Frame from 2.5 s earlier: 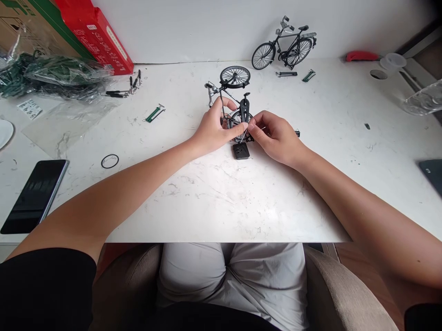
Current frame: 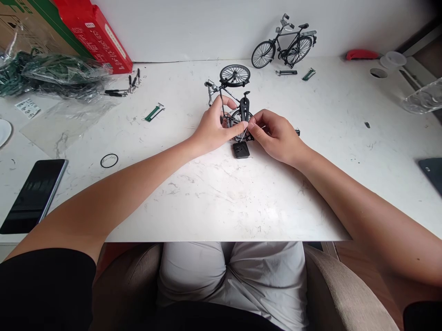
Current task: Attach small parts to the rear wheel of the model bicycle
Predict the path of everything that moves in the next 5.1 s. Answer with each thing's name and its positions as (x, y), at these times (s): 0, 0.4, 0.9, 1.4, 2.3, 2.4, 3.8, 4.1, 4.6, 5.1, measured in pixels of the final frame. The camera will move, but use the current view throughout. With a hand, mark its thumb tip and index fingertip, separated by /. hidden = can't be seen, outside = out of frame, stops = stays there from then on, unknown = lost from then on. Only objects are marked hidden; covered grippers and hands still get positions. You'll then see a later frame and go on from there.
left hand: (245, 124)/(236, 107) (244, 125)/(235, 109) (244, 125)/(235, 109) (245, 125)/(235, 108) (244, 122)/(236, 107) (244, 121)/(236, 104) (248, 124)/(239, 99) (249, 126)/(239, 98) (244, 126)/(238, 102) (245, 125)/(237, 104)
right hand: (248, 123)/(252, 129) (247, 123)/(252, 129) (247, 123)/(252, 129) (248, 123)/(252, 129) (246, 126)/(250, 128) (248, 125)/(250, 126) (252, 121)/(256, 121) (253, 119)/(255, 120) (251, 122)/(252, 123) (254, 123)/(252, 125)

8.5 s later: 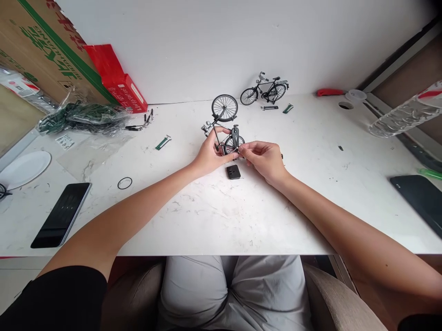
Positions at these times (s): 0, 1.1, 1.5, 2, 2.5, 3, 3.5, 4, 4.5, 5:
partly assembled model bicycle: (227, 130) (225, 133) (225, 133) (223, 133) (222, 134) (222, 133) (223, 134) (223, 136) (212, 131) (212, 130)
small screwdriver: (280, 156) (280, 156) (280, 156) (280, 156) (280, 156) (280, 156) (280, 156) (280, 156) (261, 150) (259, 143)
left hand: (239, 156)/(230, 135) (239, 155)/(228, 137) (241, 158)/(228, 138) (240, 155)/(228, 138) (237, 153)/(227, 141) (237, 153)/(226, 140) (236, 154)/(227, 141) (236, 155)/(227, 141) (229, 147)/(217, 136) (229, 147)/(216, 136)
right hand: (238, 147)/(239, 151) (240, 149)/(240, 155) (240, 151)/(240, 156) (241, 150)/(239, 154) (240, 152)/(244, 161) (238, 150)/(238, 155) (239, 152)/(239, 157) (238, 154)/(237, 158) (256, 146)/(253, 142) (257, 142)/(251, 145)

